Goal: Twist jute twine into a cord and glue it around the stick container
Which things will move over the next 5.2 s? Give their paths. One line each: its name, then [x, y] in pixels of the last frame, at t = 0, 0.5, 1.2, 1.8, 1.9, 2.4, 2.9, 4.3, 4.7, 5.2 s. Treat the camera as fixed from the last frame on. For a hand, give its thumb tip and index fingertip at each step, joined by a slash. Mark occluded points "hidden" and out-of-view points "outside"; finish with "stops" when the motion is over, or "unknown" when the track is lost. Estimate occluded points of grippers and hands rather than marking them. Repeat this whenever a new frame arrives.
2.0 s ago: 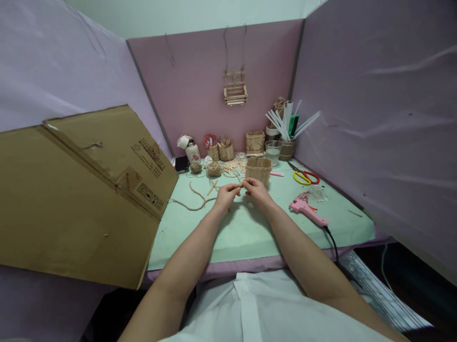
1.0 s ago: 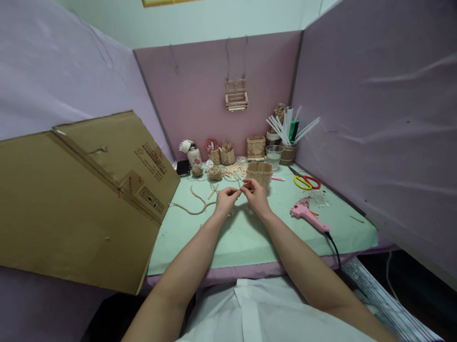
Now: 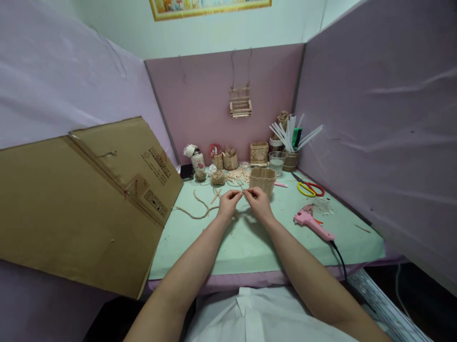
jute twine cord: [243, 192] [240, 197] [244, 196] [254, 201] [254, 202] [250, 196] [250, 195] [251, 195] [243, 193] [244, 194]
left hand: [243, 192]/[242, 193] [241, 196]/[240, 198] [244, 197]/[246, 198] [252, 203]/[251, 208] [254, 204]/[253, 210] [250, 196]/[253, 196] [251, 195]/[252, 199] [250, 197]/[252, 201] [242, 194]/[245, 195] [242, 196]/[246, 197]
right hand: [245, 191]/[244, 193] [241, 195]/[241, 197] [243, 192]/[244, 195] [254, 188]/[256, 192] [257, 187]/[259, 192] [257, 182]/[259, 187] [248, 186]/[248, 193] [254, 184]/[254, 196] [248, 193]/[242, 191] [246, 193]/[246, 195]

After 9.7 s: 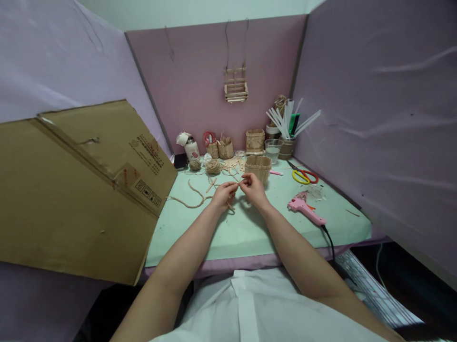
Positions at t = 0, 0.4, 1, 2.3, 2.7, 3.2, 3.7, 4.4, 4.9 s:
left hand: [240, 183]/[237, 185] [240, 182]/[237, 183] [238, 181]/[237, 184] [249, 188]/[246, 191] [246, 185]/[245, 184] [244, 183]/[244, 185] [243, 185]/[245, 186] [237, 182]/[240, 182] [237, 184]/[241, 183]
right hand: [241, 182]/[242, 177] [241, 182]/[241, 183] [239, 182]/[239, 185] [249, 174]/[249, 178] [248, 172]/[249, 176] [245, 175]/[246, 179] [242, 177]/[243, 181] stops

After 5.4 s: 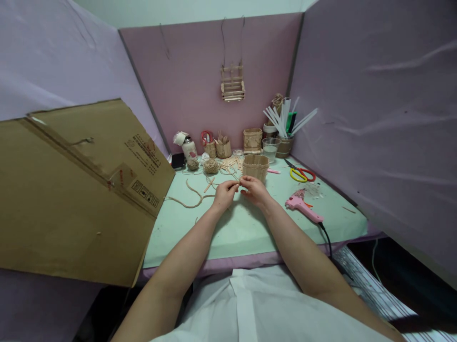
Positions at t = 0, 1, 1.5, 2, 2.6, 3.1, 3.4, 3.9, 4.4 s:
jute twine cord: [239, 182] [237, 181] [236, 181] [237, 181] [237, 181] [235, 182] [234, 183] [235, 184] [246, 189]
left hand: [238, 184]/[242, 185] [237, 183]/[236, 182] [235, 183]/[235, 183] [236, 182]/[235, 182] [238, 182]/[236, 182] [236, 181]/[234, 183] [235, 181]/[234, 183] [239, 181]/[237, 184] [245, 190]/[244, 194]
right hand: [239, 180]/[242, 181] [237, 179]/[241, 176] [237, 181]/[238, 179] [237, 180]/[241, 178] [239, 182]/[238, 182] [237, 181]/[237, 183] [236, 180]/[236, 182] [237, 180]/[238, 181] [247, 175]/[248, 179]

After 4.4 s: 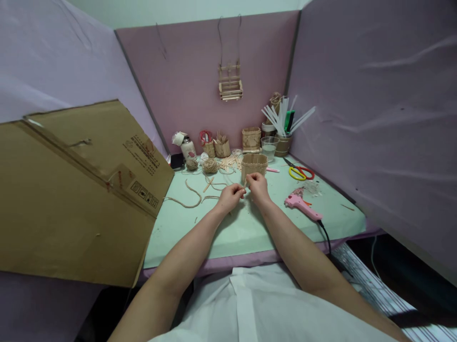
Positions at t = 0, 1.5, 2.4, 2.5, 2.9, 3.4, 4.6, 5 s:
jute twine cord: [245, 188] [240, 184] [234, 181] [234, 181] [237, 182] [238, 183] [235, 180] [232, 183]
left hand: [244, 189]/[243, 194] [242, 186]/[243, 186] [233, 183]/[236, 182] [233, 183]/[236, 182] [236, 185]/[240, 185] [238, 185]/[240, 186] [235, 181]/[234, 181] [234, 181]/[232, 184]
right hand: [245, 175]/[246, 179] [238, 177]/[239, 180] [238, 182]/[234, 180] [236, 182]/[234, 182] [237, 178]/[239, 182] [237, 178]/[239, 182] [236, 180]/[236, 181] [234, 181]/[234, 184]

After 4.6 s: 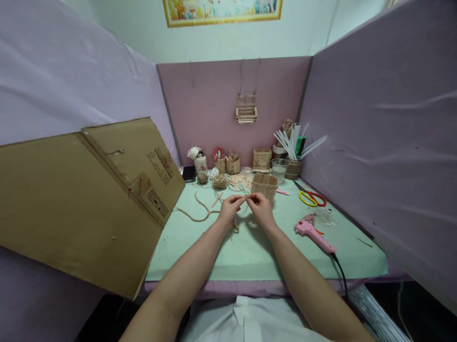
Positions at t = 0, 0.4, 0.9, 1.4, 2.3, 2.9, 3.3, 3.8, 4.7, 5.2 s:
jute twine cord: [246, 198] [243, 201] [246, 199] [254, 205] [252, 206] [248, 197] stops
left hand: [246, 198]/[245, 199] [244, 198]/[242, 201] [248, 199]/[245, 202] [254, 207]/[254, 212] [253, 207]/[254, 208] [247, 198]/[248, 200] stops
right hand: [246, 197]/[247, 198] [245, 198]/[244, 201] [245, 197]/[246, 199] [257, 192]/[260, 198] [250, 195]/[253, 199] [253, 194]/[255, 192] [248, 198]/[245, 194] [249, 196]/[249, 199] stops

